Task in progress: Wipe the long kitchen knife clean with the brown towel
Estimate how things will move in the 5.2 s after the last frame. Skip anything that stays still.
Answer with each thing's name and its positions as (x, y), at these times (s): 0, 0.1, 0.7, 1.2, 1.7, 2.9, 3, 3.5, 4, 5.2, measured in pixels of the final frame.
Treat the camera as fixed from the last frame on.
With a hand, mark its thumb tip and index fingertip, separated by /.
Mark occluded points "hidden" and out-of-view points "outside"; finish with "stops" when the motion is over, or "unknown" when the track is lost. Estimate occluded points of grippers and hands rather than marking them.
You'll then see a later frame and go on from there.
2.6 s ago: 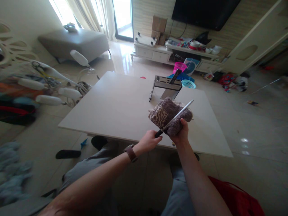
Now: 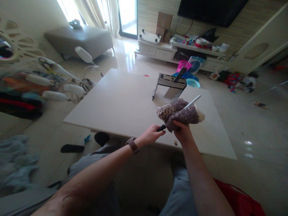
long thin knife (steel rod) with black handle: (177, 114) (176, 114) (175, 115) (176, 113) (177, 115) (169, 111) (172, 110) (174, 114) (180, 120) (176, 119)
brown patterned towel: (180, 114) (184, 114) (179, 114) (173, 115) (178, 115) (191, 113) (187, 113) (180, 112) (181, 114) (195, 114)
left hand: (166, 132)/(159, 136) (164, 130)/(157, 135) (163, 130)/(158, 135) (166, 134)/(159, 136) (166, 135)/(159, 138) (159, 128)/(153, 132) (161, 128)/(154, 131) (161, 128)/(157, 133) (163, 131)/(160, 135) (160, 127)/(156, 130)
right hand: (172, 122)/(177, 117) (174, 120)/(178, 116) (170, 121)/(174, 116) (172, 124)/(173, 118) (169, 123)/(175, 116) (181, 119)/(186, 113) (179, 120)/(184, 114) (180, 120)/(181, 114) (178, 118)/(180, 114) (199, 113)/(197, 109)

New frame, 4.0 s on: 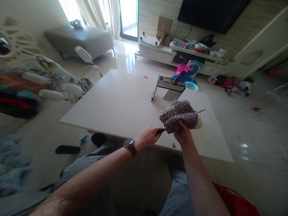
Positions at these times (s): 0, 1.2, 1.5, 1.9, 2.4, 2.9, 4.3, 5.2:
long thin knife (steel rod) with black handle: (179, 122) (175, 121) (176, 120) (170, 124) (161, 128) (163, 116) (167, 125) (166, 120)
brown patterned towel: (180, 116) (194, 117) (176, 118) (169, 121) (189, 119) (180, 117) (187, 118) (166, 120)
left hand: (162, 133)/(159, 137) (159, 129)/(155, 132) (160, 132)/(158, 135) (157, 137)/(153, 141) (144, 137)/(139, 140) (151, 132)/(145, 136) (151, 135)/(147, 139) (151, 134)/(150, 137)
right hand: (177, 121)/(178, 116) (197, 116)/(196, 112) (175, 119)/(176, 116) (169, 119)/(170, 116) (186, 116)/(188, 113) (180, 118)/(179, 114) (189, 114)/(188, 112) (164, 122)/(166, 117)

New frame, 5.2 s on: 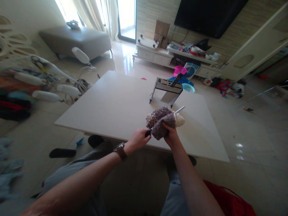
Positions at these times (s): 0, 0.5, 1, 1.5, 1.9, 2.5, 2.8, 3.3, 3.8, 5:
long thin knife (steel rod) with black handle: (164, 121) (165, 124) (168, 129) (159, 118) (163, 122) (165, 127) (166, 129) (163, 129) (166, 129) (164, 122)
brown patterned towel: (164, 122) (170, 120) (186, 122) (184, 118) (165, 121) (172, 124) (174, 123) (163, 126) (174, 122) (164, 122)
left hand: (150, 135)/(148, 139) (152, 137)/(149, 141) (151, 135)/(148, 138) (148, 132)/(143, 136) (152, 137)/(147, 140) (152, 141)/(146, 143) (151, 141)/(147, 144) (151, 140)/(147, 143) (154, 142)/(147, 143) (153, 138)/(149, 141)
right hand: (162, 123)/(164, 119) (170, 119)/(172, 115) (185, 119)/(187, 116) (186, 116)/(186, 113) (166, 121)/(166, 118) (171, 120)/(172, 118) (174, 119)/(174, 118) (162, 122)/(163, 120) (175, 119)/(174, 117) (162, 122)/(167, 116)

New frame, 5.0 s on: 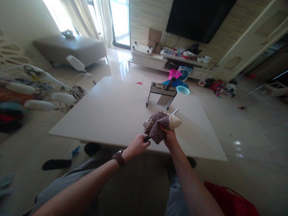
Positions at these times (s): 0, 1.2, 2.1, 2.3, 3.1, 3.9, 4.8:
long thin knife (steel rod) with black handle: (160, 125) (161, 130) (160, 130) (160, 130) (158, 127) (164, 131) (164, 130)
brown patterned towel: (160, 125) (170, 123) (168, 123) (168, 123) (159, 127) (172, 124) (171, 123)
right hand: (159, 125)/(163, 119) (169, 121)/(173, 116) (168, 121)/(170, 117) (167, 121)/(169, 117) (157, 125)/(159, 122) (171, 121)/(172, 119) (171, 120)/(170, 118)

